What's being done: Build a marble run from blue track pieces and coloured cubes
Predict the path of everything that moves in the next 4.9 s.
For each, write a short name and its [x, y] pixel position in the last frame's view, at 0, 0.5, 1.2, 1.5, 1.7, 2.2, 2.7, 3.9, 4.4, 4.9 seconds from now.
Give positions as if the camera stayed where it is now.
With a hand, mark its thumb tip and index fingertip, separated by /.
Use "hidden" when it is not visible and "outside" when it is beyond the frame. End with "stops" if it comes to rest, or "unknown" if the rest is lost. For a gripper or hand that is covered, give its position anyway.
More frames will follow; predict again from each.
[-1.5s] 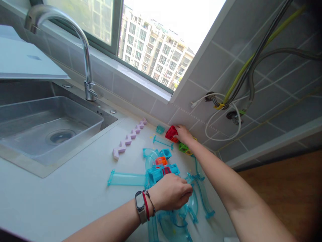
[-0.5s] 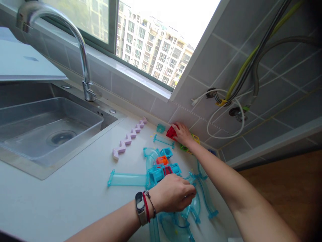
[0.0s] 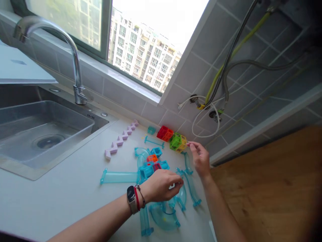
red and orange cube pair: [154, 162] [154, 162] [155, 167] [156, 165] [157, 166] [166, 167] [170, 155] [147, 190] [156, 198] [167, 220]
blue cube: [156, 153] [156, 153] [156, 153] [156, 153] [160, 152] [170, 150] [172, 155] [167, 167] stops
left hand: [180, 185]/[182, 187] [166, 162]/[162, 158] [163, 172]/[161, 163] [160, 171]/[163, 161] [160, 173]/[167, 160] [166, 176]/[182, 160] [179, 164]/[176, 139] [144, 183]/[153, 184] [162, 208]/[150, 180] outside/[169, 208]
right hand: [192, 145]/[188, 144] [191, 199]/[186, 196] [185, 202]/[179, 204] [185, 202]/[179, 203] [183, 190]/[179, 185] [172, 160]/[172, 151] [176, 161]/[175, 158] [168, 213]/[170, 187] [171, 206]/[168, 196] [193, 230]/[169, 215]

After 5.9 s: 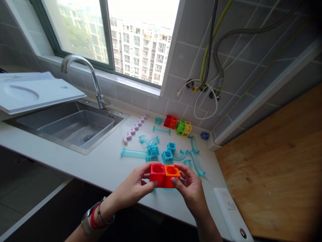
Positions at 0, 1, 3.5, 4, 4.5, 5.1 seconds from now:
red and orange cube block: [171, 122] [171, 122] [171, 122] [171, 122] [171, 122] [178, 123]
red and orange cube pair: [165, 175] [162, 180] [177, 119] stops
left hand: [160, 184]/[164, 165] [159, 192]/[162, 163] unknown
right hand: [173, 178]/[174, 165] [164, 194]/[161, 173] [179, 119]/[177, 114] [178, 119]/[178, 112] [185, 131]/[185, 123] [190, 133]/[195, 127]

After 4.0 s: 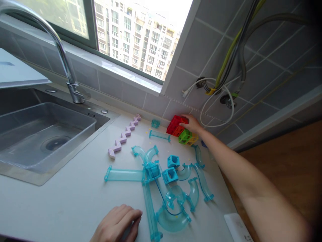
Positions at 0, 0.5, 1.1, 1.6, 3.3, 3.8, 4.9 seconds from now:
red and orange cube block: [175, 130] [175, 130] [178, 129] [186, 131] [191, 136] stops
red and orange cube pair: [179, 123] [180, 122] [181, 122] [189, 125] [195, 127] stops
green and yellow cube block: [188, 138] [188, 136] [194, 135] [201, 138] [204, 141] stops
right hand: [181, 124]/[181, 116] [188, 139]/[188, 129] [193, 141]/[198, 134] [203, 143]/[207, 139] [201, 216]/[198, 202] [206, 224]/[200, 216] outside/[195, 229]

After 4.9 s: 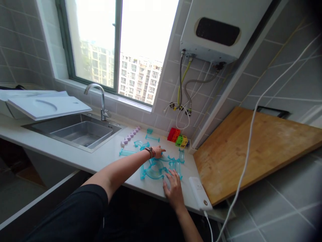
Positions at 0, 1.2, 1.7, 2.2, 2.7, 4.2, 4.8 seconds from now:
blue cube: hidden [165, 146] [168, 144] [122, 156] [127, 160] stops
blue cube: hidden [161, 145] [159, 148] [117, 169] hidden [118, 160] [118, 160]
blue cube: [145, 151] [145, 151] [145, 151] [145, 151] [145, 151] [144, 145] [143, 143]
long straight blue track: [142, 171] [142, 171] [142, 171] [142, 171] [142, 171] [142, 171] [140, 162]
left hand: [163, 156]/[164, 151] [167, 147]/[168, 146] [170, 143]/[170, 142] [124, 153]/[122, 154] [129, 165]/[134, 155] [146, 148]/[144, 143] [145, 143]/[143, 142]
right hand: [166, 182]/[165, 175] [159, 167]/[163, 157] [160, 167]/[159, 162] [159, 168]/[157, 166] [160, 168]/[157, 165] [155, 151]/[157, 149] [146, 168]/[142, 158]

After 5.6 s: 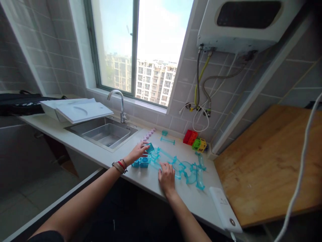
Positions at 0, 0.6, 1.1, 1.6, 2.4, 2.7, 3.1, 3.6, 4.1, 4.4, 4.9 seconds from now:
blue cube: [144, 163] [144, 163] [143, 162] [157, 172] [161, 167] [161, 167] [162, 171] [170, 165] [156, 163] stops
blue cube: [136, 163] [136, 163] [136, 163] [137, 164] [159, 176] [160, 176] [161, 177] [165, 171] [155, 170] stops
blue cube: [149, 148] [145, 144] [134, 157] [143, 162] [153, 171] [153, 171] [152, 171] [152, 170] [150, 173] stops
left hand: [150, 146]/[149, 144] [144, 142]/[145, 142] [134, 154]/[135, 150] [143, 169]/[142, 156] [157, 178]/[157, 168] [156, 178]/[159, 165] [154, 181]/[157, 167] [154, 178]/[156, 167] [154, 179]/[156, 168] [153, 179]/[156, 171] [155, 170]/[155, 159]
right hand: [161, 170]/[160, 163] [150, 161]/[149, 153] [144, 162]/[144, 154] [157, 175]/[161, 166] [161, 171]/[159, 162] [160, 172]/[159, 162] [159, 180]/[164, 163] [164, 174]/[167, 167] [153, 177]/[155, 166] stops

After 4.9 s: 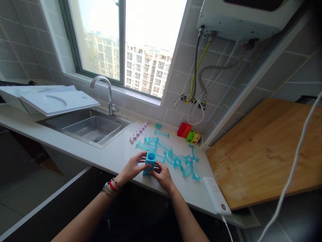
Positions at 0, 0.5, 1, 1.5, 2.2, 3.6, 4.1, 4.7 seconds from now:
blue cube: [150, 158] [152, 157] [150, 159] [149, 158] [160, 133] [178, 124] [179, 123] [177, 120]
blue cube: [149, 165] [150, 164] [149, 165] [148, 164] [159, 140] [177, 127] [177, 127] [175, 123]
blue cube: [147, 171] [150, 171] [149, 171] [148, 171] [160, 148] [176, 131] [176, 130] [173, 126]
left hand: [151, 167]/[150, 155] [153, 165]/[150, 154] [149, 167]/[149, 160] [148, 168]/[148, 162] [160, 146]/[157, 142] [178, 131]/[176, 127] [180, 131]/[179, 129] [158, 156]/[165, 157]
right hand: [149, 173]/[150, 161] [150, 172]/[151, 160] [147, 174]/[148, 163] [146, 174]/[147, 164] [140, 195]/[140, 185] unknown

